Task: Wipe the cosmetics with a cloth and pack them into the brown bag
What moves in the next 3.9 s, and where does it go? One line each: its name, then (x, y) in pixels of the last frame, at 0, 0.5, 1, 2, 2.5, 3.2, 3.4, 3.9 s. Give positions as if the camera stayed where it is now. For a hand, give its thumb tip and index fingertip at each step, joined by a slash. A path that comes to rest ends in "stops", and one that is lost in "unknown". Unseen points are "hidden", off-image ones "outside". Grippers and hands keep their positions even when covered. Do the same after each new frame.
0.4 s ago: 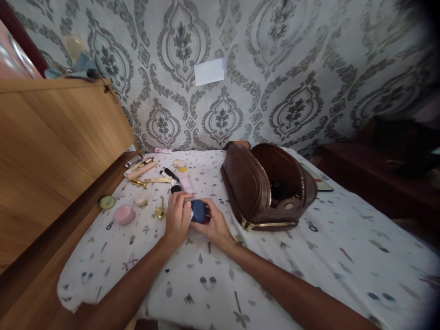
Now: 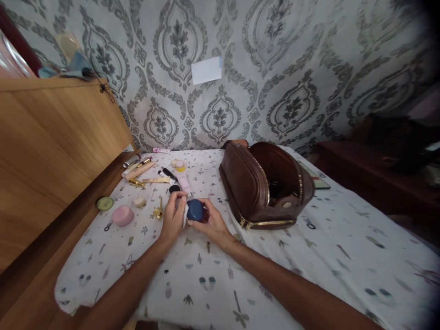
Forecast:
small white cloth: (186, 214) (186, 205) (185, 205) (182, 204) (188, 204) (185, 206) stops
left hand: (183, 196)/(187, 197) (184, 195)/(191, 201) (185, 194)/(191, 199) (181, 193)/(189, 199) (192, 202)/(195, 195) (186, 197)/(190, 194) (181, 193)/(187, 191) (184, 193)/(191, 193)
right hand: (187, 221)/(193, 203) (184, 228)/(188, 209) (189, 221)/(192, 200) (187, 224)/(187, 213) (187, 220)/(190, 206) (190, 220)/(189, 205) (191, 218)/(191, 201) (191, 218)/(201, 198)

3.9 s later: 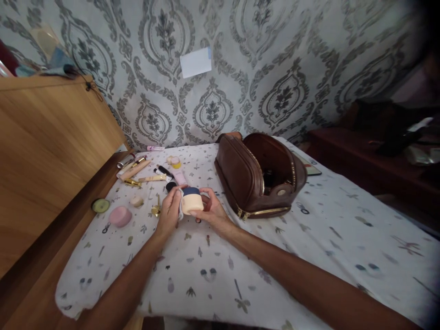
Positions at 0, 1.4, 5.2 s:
cream jar with blue lid: (192, 201) (216, 212) (253, 153)
left hand: (180, 189)/(188, 188) (179, 190)/(182, 193) (196, 198)/(193, 200)
right hand: (189, 213)/(198, 193) (228, 229)/(208, 193) (235, 225)/(260, 237)

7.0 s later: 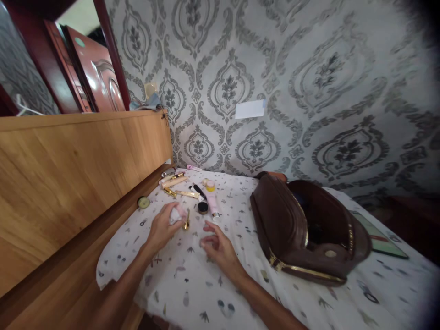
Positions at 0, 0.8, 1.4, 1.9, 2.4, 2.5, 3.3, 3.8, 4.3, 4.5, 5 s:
round pink jar: (178, 214) (213, 243) (212, 230) (211, 232) (207, 229) (208, 232) (209, 235) (207, 233) (209, 233) (208, 233) (205, 231)
small white cloth: (173, 216) (217, 225) (203, 232) (201, 241) (197, 224) (200, 231) (201, 228) (197, 236) (198, 235) (199, 235) (197, 239)
left hand: (181, 216)/(179, 204) (220, 223)/(221, 218) (206, 209)/(215, 215) (204, 212)/(210, 221) (195, 208)/(206, 211) (203, 213)/(212, 217) (208, 218)/(212, 220) (205, 214)/(208, 222) unknown
right hand: (202, 241)/(203, 222) (205, 243)/(206, 228) (204, 238)/(213, 218) (202, 239)/(212, 219) (205, 239)/(211, 221) (204, 241)/(209, 223) stops

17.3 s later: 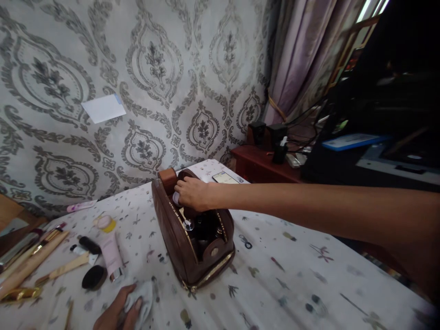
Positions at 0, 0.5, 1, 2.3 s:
small white cloth: hidden hidden (140, 303) (109, 323)
right hand: (187, 202)/(187, 201) (189, 201)/(187, 200) (186, 176)/(188, 186) outside/(117, 313)

